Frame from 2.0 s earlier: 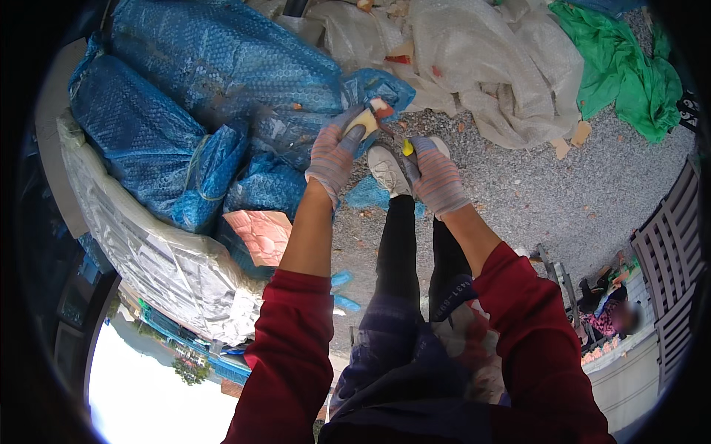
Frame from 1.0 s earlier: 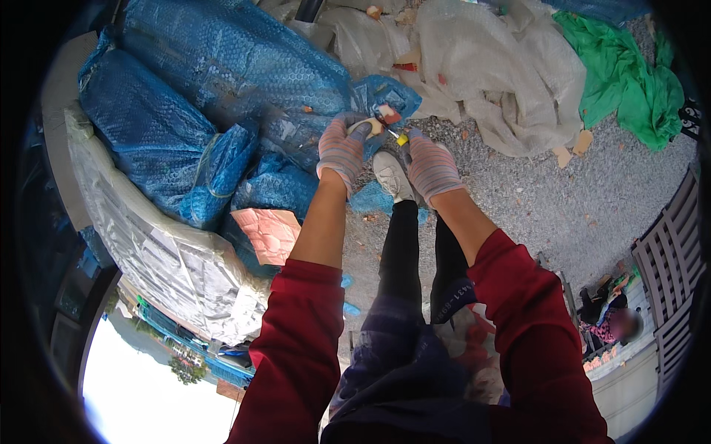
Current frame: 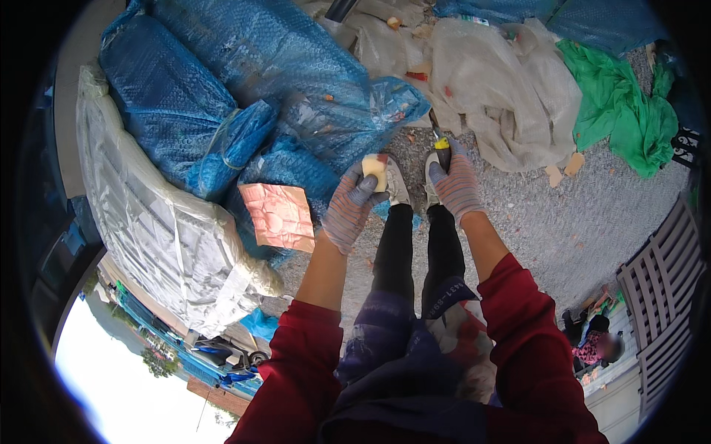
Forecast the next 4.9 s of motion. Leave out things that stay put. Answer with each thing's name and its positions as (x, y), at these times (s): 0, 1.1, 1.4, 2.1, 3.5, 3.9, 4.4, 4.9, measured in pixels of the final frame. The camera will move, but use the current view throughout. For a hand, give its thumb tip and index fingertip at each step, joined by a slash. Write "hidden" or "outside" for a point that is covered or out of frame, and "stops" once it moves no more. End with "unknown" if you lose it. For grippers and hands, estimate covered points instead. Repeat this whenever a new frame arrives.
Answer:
small yellow sponge: (374, 171) (362, 241) (365, 234) (460, 243) (581, 389) (550, 396) (541, 422) (554, 402)
yellow and black utility knife: (442, 147) (370, 118) (370, 118) (370, 118) hidden hidden hidden hidden
copper-painted cardboard square: (279, 216) (279, 216) (279, 216) (276, 204) (600, 381) (603, 380) (571, 399) (571, 409)
left hand: (372, 178)/(376, 162) (362, 252)/(361, 232) (366, 247)/(365, 224) (313, 229)/(308, 224) (607, 370)/(609, 360) (616, 368)/(613, 362) (586, 388)/(584, 381) (584, 395)/(581, 389)
right hand: (429, 167)/(446, 143) (402, 170)/(406, 148) (366, 248)/(368, 227) (457, 253)/(462, 239) (580, 397)/(579, 382) (549, 401)/(549, 392) (534, 429)/(540, 419) (558, 400)/(553, 400)

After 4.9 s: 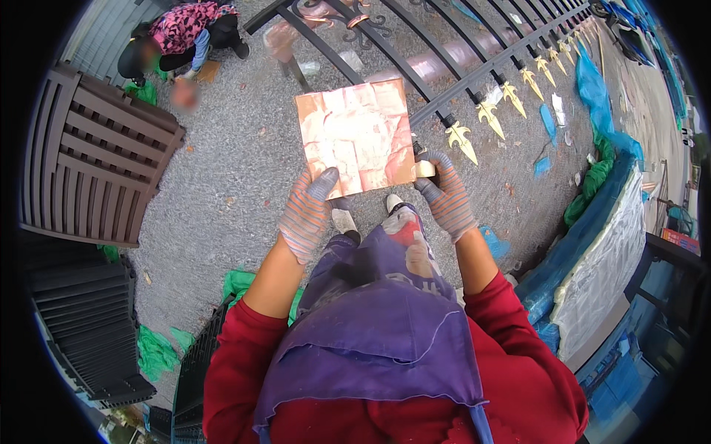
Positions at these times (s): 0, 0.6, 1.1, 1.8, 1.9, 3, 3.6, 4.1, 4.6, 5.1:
small yellow sponge: (424, 169) (438, 181) (450, 201) (449, 173) (441, 172) (432, 187) (409, 191) (408, 186) (408, 191) (413, 183)
copper-painted cardboard square: (355, 138) (346, 155) (393, 162) (427, 174) (427, 175) (409, 183) (404, 176) (404, 173) (402, 175) (406, 178)
left hand: (329, 176)/(332, 165) (330, 181)/(329, 177) (371, 194)/(367, 181) (415, 209)/(412, 206) (416, 210)/(413, 205) (397, 219)/(396, 216) (391, 213)/(384, 196) stops
right hand: (418, 180)/(420, 159) (438, 190)/(440, 173) (450, 203)/(452, 191) (444, 183)/(452, 165) (438, 182)/(445, 165) (423, 194)/(428, 179) (404, 197)/(411, 185) stops

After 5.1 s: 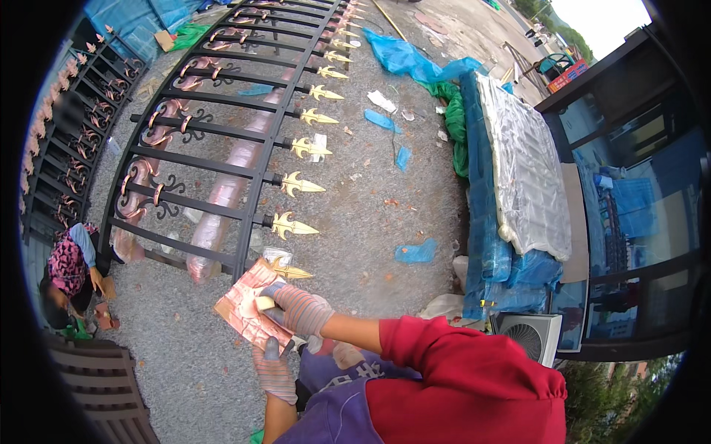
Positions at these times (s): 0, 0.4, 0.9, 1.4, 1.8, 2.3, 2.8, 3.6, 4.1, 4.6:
small yellow sponge: (264, 303) (262, 328) (300, 267) (285, 262) (283, 267) (276, 284) (276, 270) (275, 249) (276, 268) (269, 271)
copper-painted cardboard square: (254, 306) (253, 314) (222, 351) (230, 349) stops
left hand: (270, 340)/(262, 328) (271, 343)/(262, 329) (233, 379)/(235, 370) (243, 375)/(239, 371) (242, 377)/(239, 374) (241, 373)/(237, 369) (242, 375)/(238, 371) stops
right hand: (264, 317)/(261, 304) (268, 330)/(262, 316) (302, 273)/(299, 259) (289, 273)/(288, 261) (283, 276)/(284, 263) (277, 286)/(276, 273) (281, 270)/(273, 263) (277, 254)/(272, 246) (277, 273)/(277, 261) (266, 278)/(275, 271)

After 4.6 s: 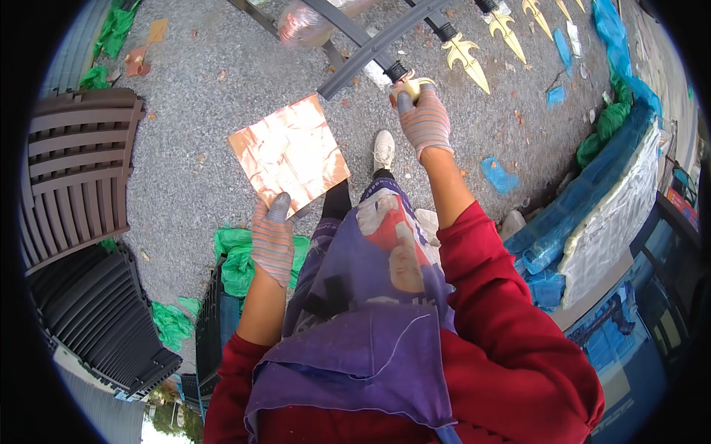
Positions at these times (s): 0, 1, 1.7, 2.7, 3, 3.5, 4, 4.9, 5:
small yellow sponge: (409, 90) (402, 96) (401, 84) (428, 80) (424, 75) (394, 113) (409, 113) (436, 132) (436, 135)
copper-painted cardboard square: (289, 154) (288, 154) (287, 154) (289, 153) (292, 155) (295, 153) (285, 140) (407, 139) (410, 141)
left hand: (282, 200)/(278, 194) (279, 198)/(277, 190) (282, 198)/(276, 194) (281, 197)/(277, 195) (283, 199)/(281, 194) (285, 202)/(279, 196) (273, 188)/(269, 177) (394, 181)/(389, 182) (400, 183)/(394, 184)
right hand: (400, 94)/(414, 94) (406, 102)/(414, 92) (398, 91)/(412, 89) (428, 91)/(428, 79) (426, 83)/(431, 70) (395, 116)/(403, 103) (399, 120)/(410, 108) (432, 145)/(439, 125) (432, 148)/(437, 130)

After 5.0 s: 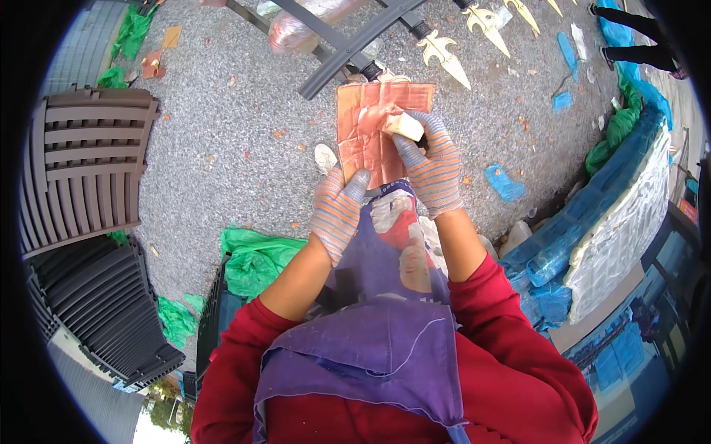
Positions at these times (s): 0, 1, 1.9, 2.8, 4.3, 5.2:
small yellow sponge: (404, 125) (433, 118) (451, 132) (410, 92) (423, 58) (395, 115)
copper-painted cardboard square: (380, 132) (321, 156) (317, 157) (316, 155) stops
left hand: (369, 172)/(365, 175) (315, 195)/(309, 192) (309, 195)/(306, 194) (310, 195)/(308, 187) (302, 194)/(300, 188) (300, 195)/(298, 187)
right hand: (400, 137)/(406, 121) (428, 124)/(436, 112) (446, 137)/(452, 130) (414, 95)/(412, 84) (417, 67)/(423, 53) (397, 113)/(403, 104)

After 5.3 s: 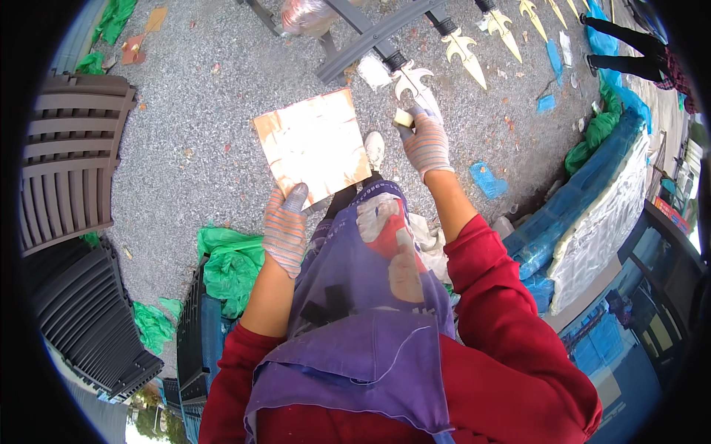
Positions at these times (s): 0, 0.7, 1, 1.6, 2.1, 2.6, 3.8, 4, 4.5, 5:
small yellow sponge: (403, 118) (421, 97) (455, 142) (387, 124) (368, 162) (444, 132) (427, 109) (459, 130) (425, 78) (401, 108)
copper-painted cardboard square: (312, 147) (312, 140) (315, 138) (355, 134) (343, 136) (325, 134) (307, 136) (299, 135) (301, 119) (316, 115)
left hand: (299, 192)/(295, 183) (293, 180)/(291, 172) (300, 178)/(297, 168) (340, 176)/(339, 177) (329, 179)/(327, 175) (310, 172)/(306, 169) (292, 178)/(290, 164) (288, 177)/(286, 162) (286, 170)/(286, 156) (312, 167)/(303, 153)
right hand: (403, 120)/(411, 110) (423, 108)/(432, 99) (444, 143)/(455, 136) (377, 137)/(386, 118) (370, 165)/(376, 146) (438, 133)/(447, 126) (426, 117)/(436, 106) (449, 131)/(460, 121) (428, 86)/(435, 75) (410, 108)/(403, 93)

